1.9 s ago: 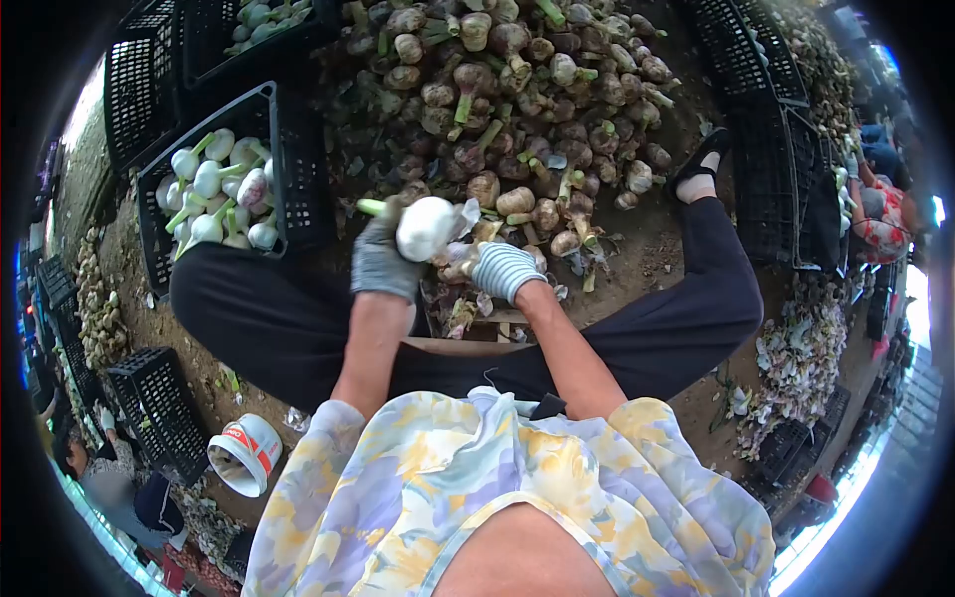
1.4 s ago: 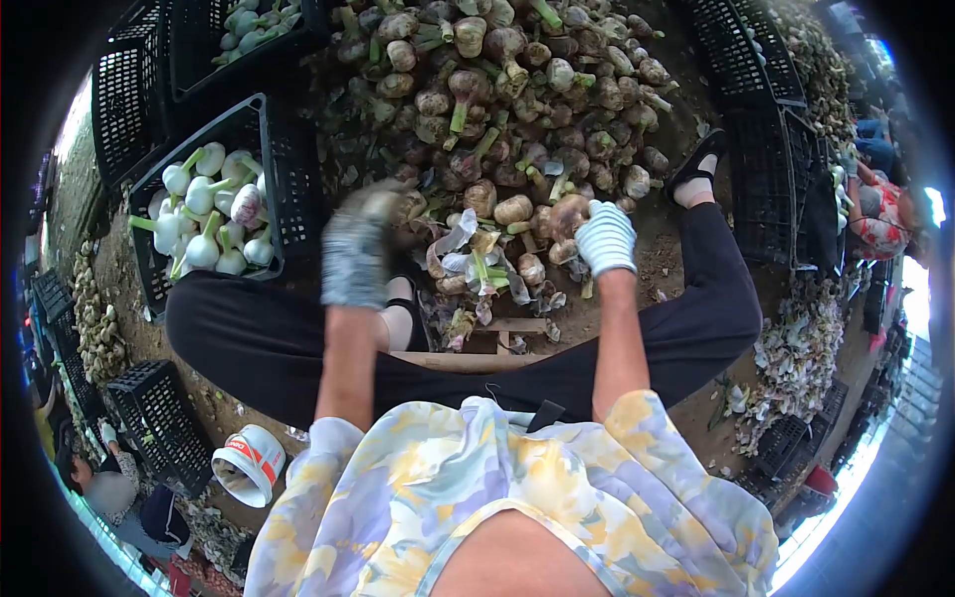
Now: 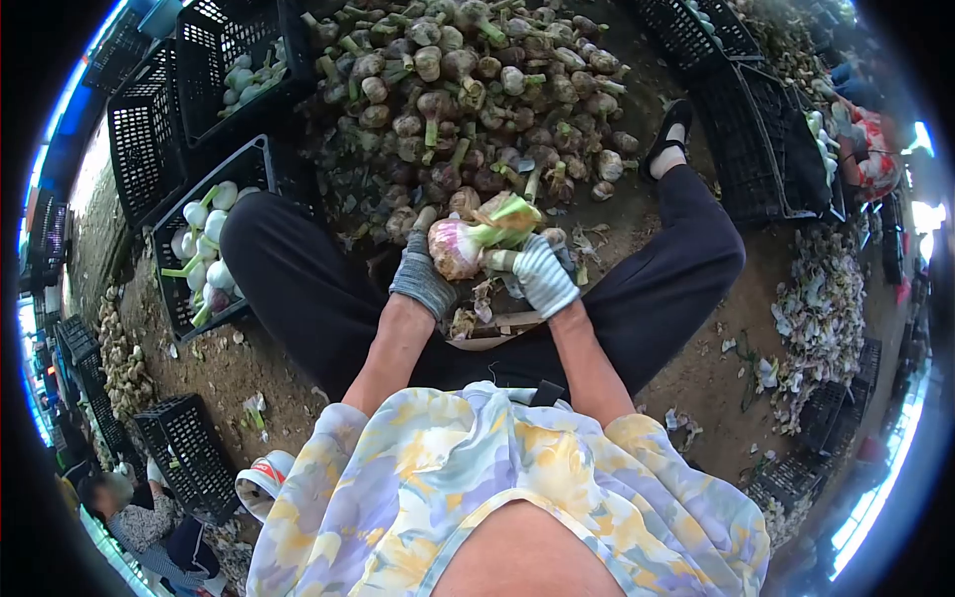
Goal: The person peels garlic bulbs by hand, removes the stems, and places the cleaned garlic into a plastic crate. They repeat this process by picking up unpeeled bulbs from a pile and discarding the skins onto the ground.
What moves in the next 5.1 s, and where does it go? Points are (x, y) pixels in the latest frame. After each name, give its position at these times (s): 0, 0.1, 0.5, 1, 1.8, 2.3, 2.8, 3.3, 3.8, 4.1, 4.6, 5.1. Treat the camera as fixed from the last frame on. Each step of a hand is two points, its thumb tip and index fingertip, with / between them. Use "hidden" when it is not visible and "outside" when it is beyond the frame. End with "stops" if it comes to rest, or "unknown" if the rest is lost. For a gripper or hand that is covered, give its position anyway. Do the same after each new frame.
large purple-streaked garlic bulb: (455, 248) (462, 233) (437, 221) (434, 227) (450, 224) (474, 246) (491, 260) (481, 259) (475, 246) (458, 238) (473, 249) (449, 214)
left hand: (426, 205)/(468, 211) (434, 203)/(462, 199) (459, 231)/(426, 193) (439, 214)/(425, 198) (453, 212)/(441, 192) (456, 209)/(471, 211) (479, 230)/(483, 222) (473, 233)/(471, 225) (449, 218)/(459, 222) (421, 205)/(452, 207) (441, 213)/(465, 210) (414, 210)/(425, 217)
right hand: (494, 256)/(486, 234) (497, 244)/(489, 230) (559, 220)/(563, 191) (500, 222)/(495, 209) (496, 238)/(487, 224) (502, 242)/(493, 226) (519, 230)/(518, 212) (505, 246)/(500, 232) (510, 235)/(506, 226) (490, 249)/(492, 237) (500, 257)/(490, 244) (501, 226)/(507, 216)

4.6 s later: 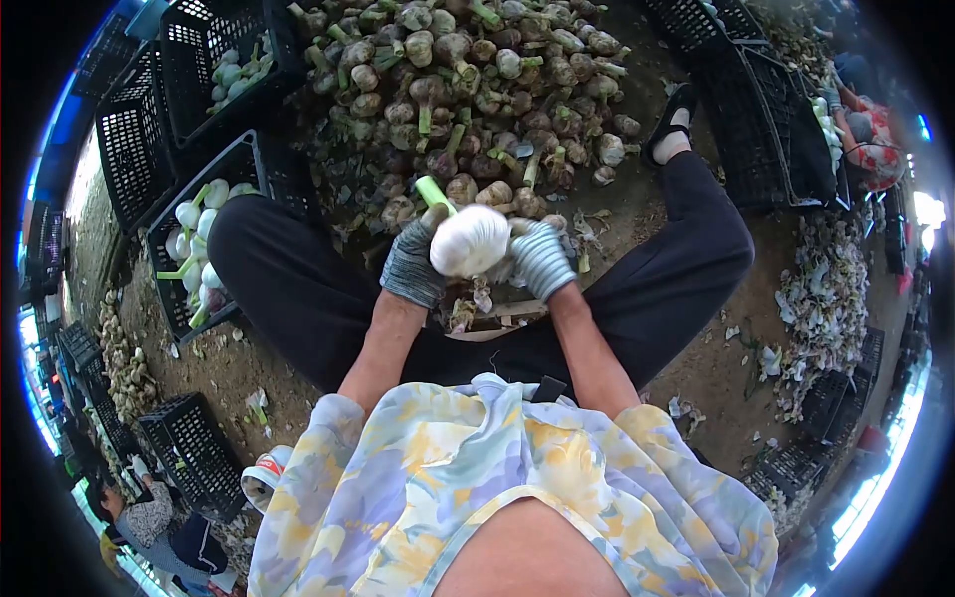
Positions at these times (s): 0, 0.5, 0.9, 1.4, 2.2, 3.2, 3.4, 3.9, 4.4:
large purple-streaked garlic bulb: (470, 240) (444, 203) (452, 222) (289, 210) hidden hidden hidden hidden hidden
round garlic bulb with thick stem: hidden hidden hidden hidden (430, 207) (465, 224) (473, 229) (471, 234) (445, 239)
left hand: (435, 206)/(460, 201) (408, 201)/(419, 209) (426, 216)/(434, 225) (252, 213)/(246, 216) (397, 183)/(442, 179) (477, 231)/(455, 197) (493, 240)/(467, 199) (443, 209)/(461, 203) (430, 206)/(460, 210)
right hand: (498, 249)/(488, 235) (498, 217)/(504, 206) (483, 215)/(485, 208) (545, 183)/(550, 177) (474, 206)/(466, 180) (509, 215)/(496, 208) (503, 199)/(490, 203) (518, 214)/(507, 208) (486, 238)/(483, 218)

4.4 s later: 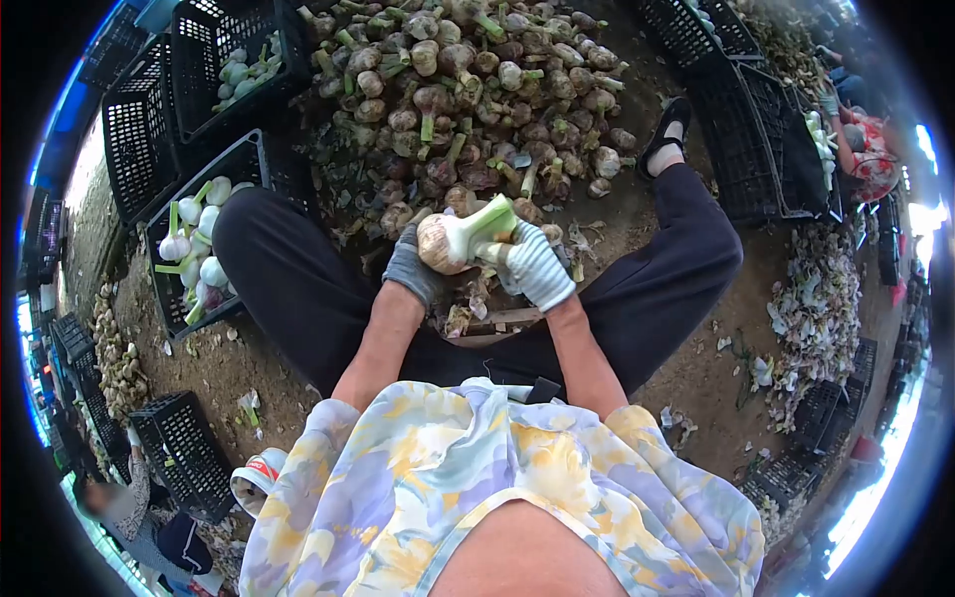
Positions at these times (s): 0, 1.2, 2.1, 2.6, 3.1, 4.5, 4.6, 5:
round garlic bulb with thick stem: (445, 243) (465, 250) (442, 226) (273, 205) hidden hidden hidden hidden
small garlic bulb with short stem: (551, 234) (551, 234) (551, 234) (551, 234) hidden (470, 232) (474, 231) (472, 244)
left hand: (431, 210)/(460, 216) (440, 211)/(460, 212) (406, 202)/(421, 203) (232, 196)/(243, 182) (426, 217)/(441, 220) (477, 218)/(468, 199) (493, 226)/(474, 198) (447, 205)/(473, 213)
right hand: (485, 242)/(482, 224) (487, 264)/(490, 261) (499, 252)/(503, 248) (594, 179)/(601, 175) (537, 245)/(529, 235) (508, 212)/(500, 211) (501, 206)/(495, 204) (499, 227)/(497, 217)

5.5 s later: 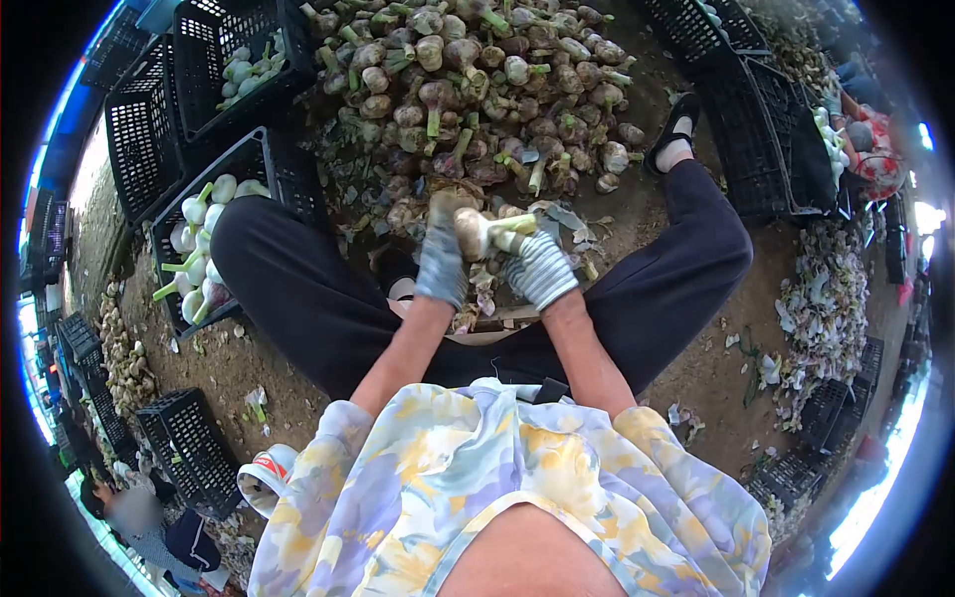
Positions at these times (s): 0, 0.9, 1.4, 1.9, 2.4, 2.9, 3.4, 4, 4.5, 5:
small garlic bulb with short stem: (470, 234) (461, 242) (467, 245) (459, 245) (448, 223) (452, 228) (458, 240) (437, 216) (439, 230) (409, 222)
left hand: (442, 197)/(473, 204) (446, 211)/(455, 211) (453, 207)/(459, 212) (429, 205)/(455, 214) (415, 211)/(422, 214) (419, 197)/(421, 204) (433, 213)/(433, 218) (400, 200)/(405, 202) (410, 200)/(412, 205) (370, 204)/(403, 198)
right hand: (501, 234)/(493, 225) (494, 221)/(501, 192) (502, 231)/(490, 223) (475, 281)/(475, 278) (479, 241)/(490, 200) (485, 238)/(488, 226) (477, 226)/(474, 226) (476, 263)/(473, 248) (468, 229)/(467, 223) (468, 282)/(472, 276)

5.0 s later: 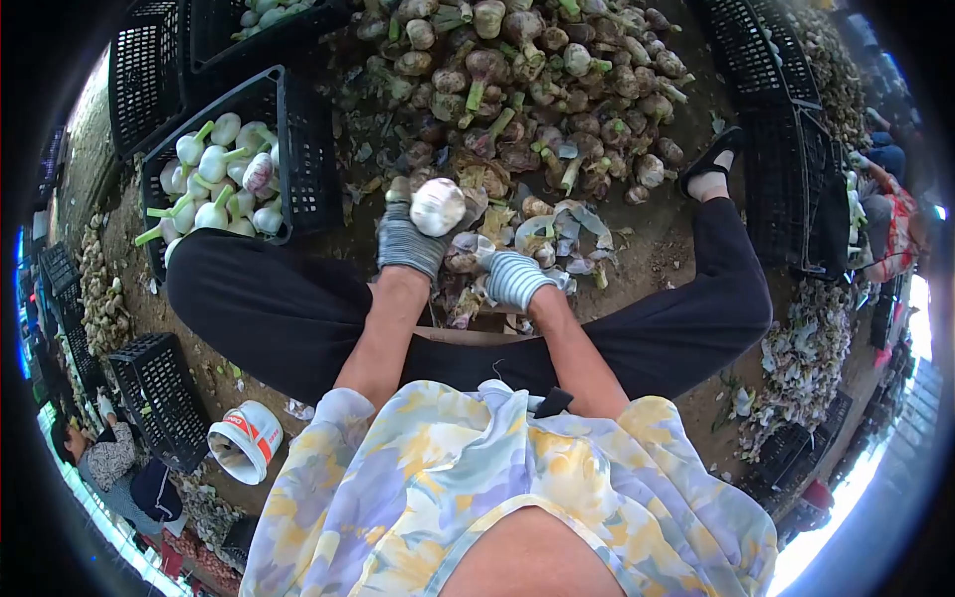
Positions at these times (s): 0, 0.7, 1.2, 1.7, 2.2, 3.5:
small garlic bulb with long stem: hidden (551, 197) (531, 221) (538, 238) (527, 233) (524, 253)
left hand: (395, 177)/(433, 177) (464, 185)/(474, 195) (521, 203)/(534, 197) (538, 240)/(532, 211) (521, 219)/(524, 210) (529, 232)/(525, 221)
right hand: (485, 277)/(488, 269) (552, 200)/(555, 180) (556, 222)/(554, 213) (565, 218)/(556, 211) (561, 233)/(558, 216) (568, 246)/(562, 237)

